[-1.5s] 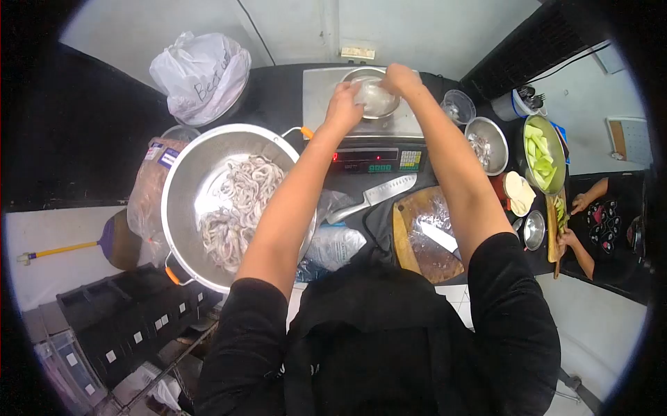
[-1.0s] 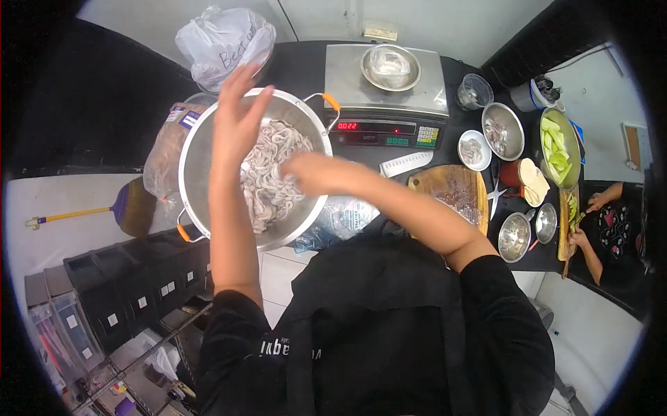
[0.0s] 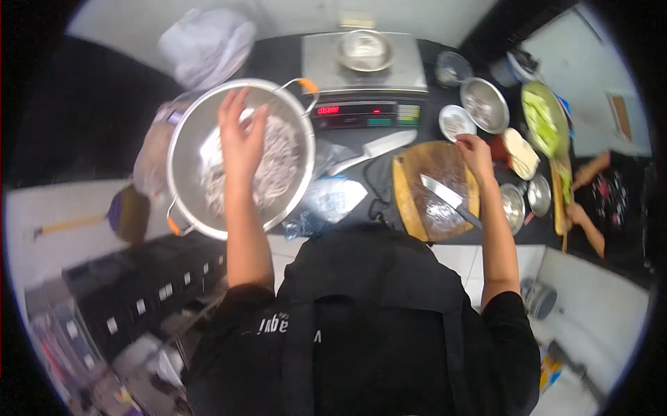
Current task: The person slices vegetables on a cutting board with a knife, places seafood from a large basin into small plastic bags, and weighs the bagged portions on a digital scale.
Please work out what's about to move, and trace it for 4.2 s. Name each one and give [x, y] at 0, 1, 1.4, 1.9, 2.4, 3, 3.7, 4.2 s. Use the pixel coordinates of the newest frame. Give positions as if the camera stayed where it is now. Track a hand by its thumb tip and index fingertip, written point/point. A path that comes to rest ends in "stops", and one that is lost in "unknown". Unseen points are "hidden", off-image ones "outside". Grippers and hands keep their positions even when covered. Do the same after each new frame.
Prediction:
pale squid strip: hidden hidden [281, 120] [368, 39] hidden hidden hidden hidden
left hand: [264, 109]/[250, 89] [197, 142]/[184, 128] [217, 103]/[204, 88] [353, 54]/[355, 47] [345, 43]/[338, 32] [314, 79]/[308, 66] [353, 105]/[349, 90] [352, 104]/[346, 89]
right hand: [459, 143]/[459, 137] [269, 141]/[267, 138] [285, 116]/[279, 114] [370, 37]/[369, 33] [396, 32]/[394, 35] [464, 108]/[464, 104] [458, 123]/[457, 118] [466, 111]/[465, 113]

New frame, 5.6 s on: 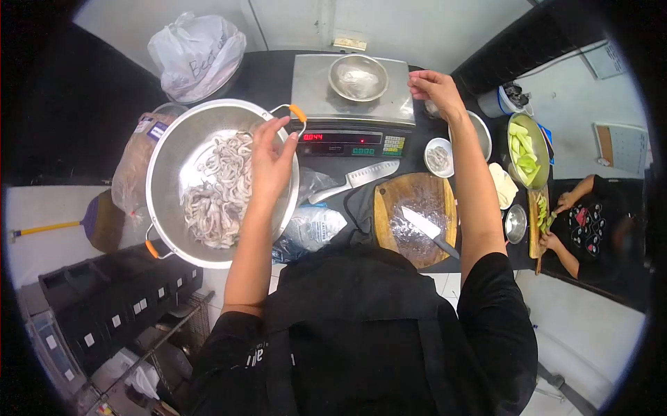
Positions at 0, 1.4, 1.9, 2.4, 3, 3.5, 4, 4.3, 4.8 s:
flat squid piece: hidden hidden [474, 142] [448, 94] [358, 63] [375, 59] [381, 58] [418, 75] [450, 102]
left hand: [294, 138]/[288, 120] [349, 150]/[346, 134] [349, 152]/[348, 134] [343, 160]/[339, 142] unknown
right hand: [413, 80]/[410, 76] [460, 140]/[461, 141] [475, 139]/[474, 137] [451, 92]/[448, 88] [357, 66]/[359, 61] [374, 56]/[373, 58] [379, 57]/[380, 59] [415, 69]/[414, 71] [453, 96]/[450, 97]

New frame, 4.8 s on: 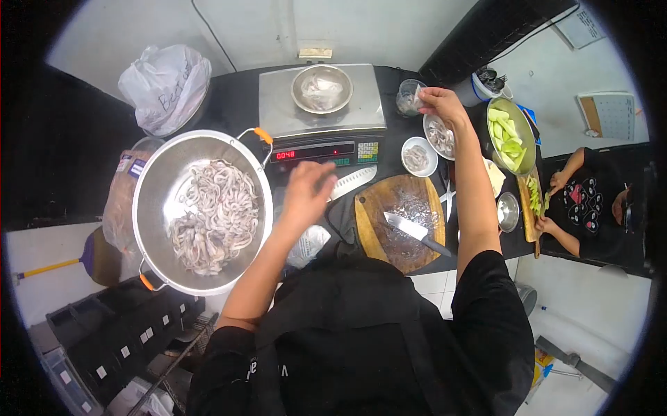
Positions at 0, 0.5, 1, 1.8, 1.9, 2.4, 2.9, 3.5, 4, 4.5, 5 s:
flat squid piece: [418, 99] [450, 119] [452, 133] hidden hidden hidden hidden hidden hidden hidden hidden
pale squid strip: hidden hidden hidden [275, 88] [233, 119] [159, 223] [168, 209] [175, 207] [189, 199] [208, 199] [304, 195]
pale squid strip: hidden hidden hidden hidden hidden hidden [219, 185] [321, 81] hidden hidden hidden
left hand: [333, 182]/[332, 167] [314, 84]/[314, 82] [318, 86]/[316, 84] [270, 98]/[265, 90] [229, 129]/[224, 119] [164, 230]/[160, 228] [171, 218]/[165, 214] [178, 213]/[173, 209] [192, 207]/[187, 203] [209, 206]/[203, 202] [305, 204]/[302, 199]
right hand: [420, 92]/[418, 93] [452, 116]/[450, 116] [451, 128]/[452, 133] [351, 120]/[347, 117] [299, 152]/[296, 149] [232, 205]/[235, 201] [216, 181]/[219, 178] [323, 75]/[325, 74] [323, 109]/[326, 112] [300, 197]/[300, 193] [312, 197]/[307, 193]

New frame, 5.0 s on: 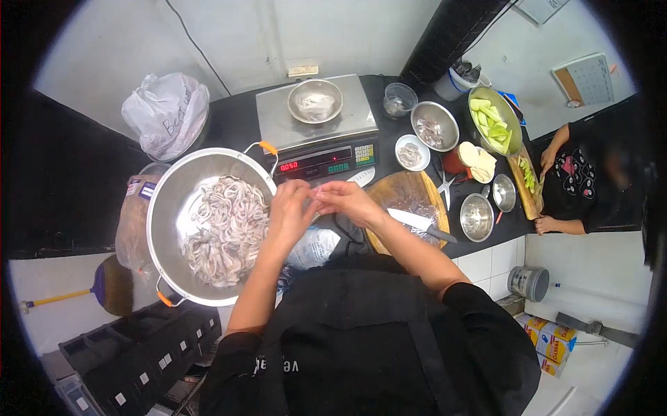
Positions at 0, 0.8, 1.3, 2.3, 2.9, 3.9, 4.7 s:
small clear plastic bag: [315, 103] [315, 103] [314, 104] [314, 105] [332, 91] [378, 184] [345, 189]
left hand: [316, 202]/[312, 196] [276, 109]/[269, 108] [285, 94]/[280, 91] [305, 96]/[292, 92] [328, 58]/[323, 59] [351, 188]/[348, 189] [361, 211]/[359, 195]
right hand: [320, 194]/[315, 192] [434, 123]/[433, 120] [401, 113]/[400, 109] [374, 143]/[368, 143] [351, 91]/[356, 69] [394, 199]/[396, 183] [307, 207]/[346, 204]

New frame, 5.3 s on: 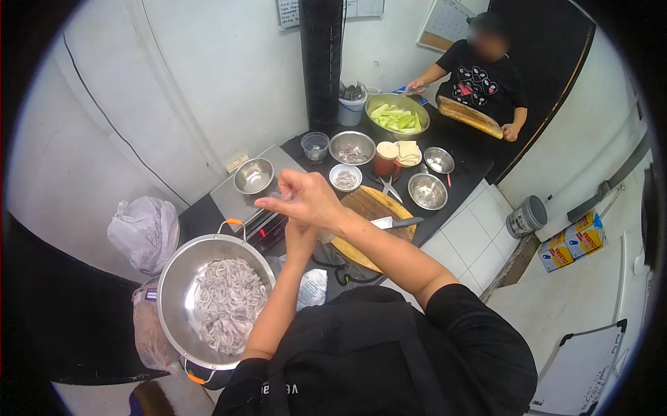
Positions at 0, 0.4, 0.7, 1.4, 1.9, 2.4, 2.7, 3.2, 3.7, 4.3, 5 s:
small clear plastic bag: [286, 194] [299, 201] [312, 192] [337, 212] [339, 202] [335, 239] [334, 227] [348, 250] [336, 251] [357, 233] [352, 234]
left hand: [318, 219]/[310, 208] [318, 215]/[312, 207] [327, 221]/[315, 207] [326, 218]/[326, 203] [340, 227]/[336, 218] [330, 236]/[328, 231] [322, 226]/[321, 224] [341, 248]/[345, 245] [330, 247]/[330, 243] [348, 243]/[339, 224] [342, 241]/[332, 224]
right hand: [261, 208]/[293, 195] [277, 212]/[295, 195] [288, 190]/[302, 188] [314, 182]/[343, 184] [323, 184]/[335, 165] [341, 239]/[345, 225] [347, 242]/[354, 245] [357, 234]/[360, 241] [342, 253]/[345, 253] [353, 253]/[339, 233] [357, 242]/[351, 221]

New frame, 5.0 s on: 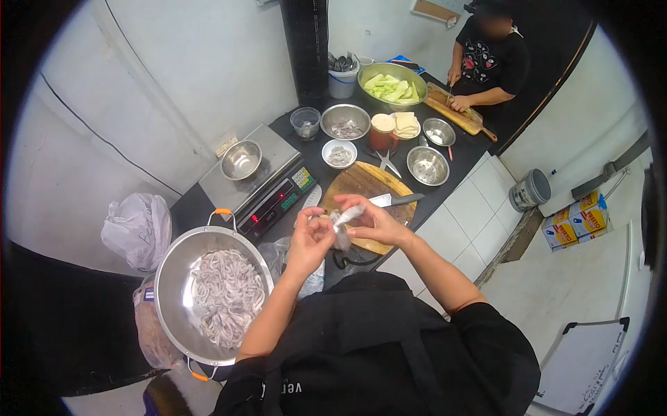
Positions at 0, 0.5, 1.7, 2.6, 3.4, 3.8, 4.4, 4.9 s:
small clear plastic bag: [343, 227] [351, 237] [342, 221] [412, 179] [418, 159] stops
empty steel bowl: [427, 165] [427, 165] [427, 165] [436, 166] [440, 151] stops
left hand: [334, 231]/[322, 212] [336, 241]/[337, 225] [338, 225]/[334, 213] [407, 184]/[399, 180] [413, 164]/[405, 163] [373, 198]/[361, 189] [371, 241]/[353, 227] [357, 238]/[351, 229]
right hand: [350, 233]/[342, 209] [351, 245]/[346, 236] [347, 230]/[348, 215] [451, 176]/[449, 177] [453, 158]/[453, 163] [439, 168]/[439, 162] [414, 161]/[408, 156] [392, 177]/[386, 167]

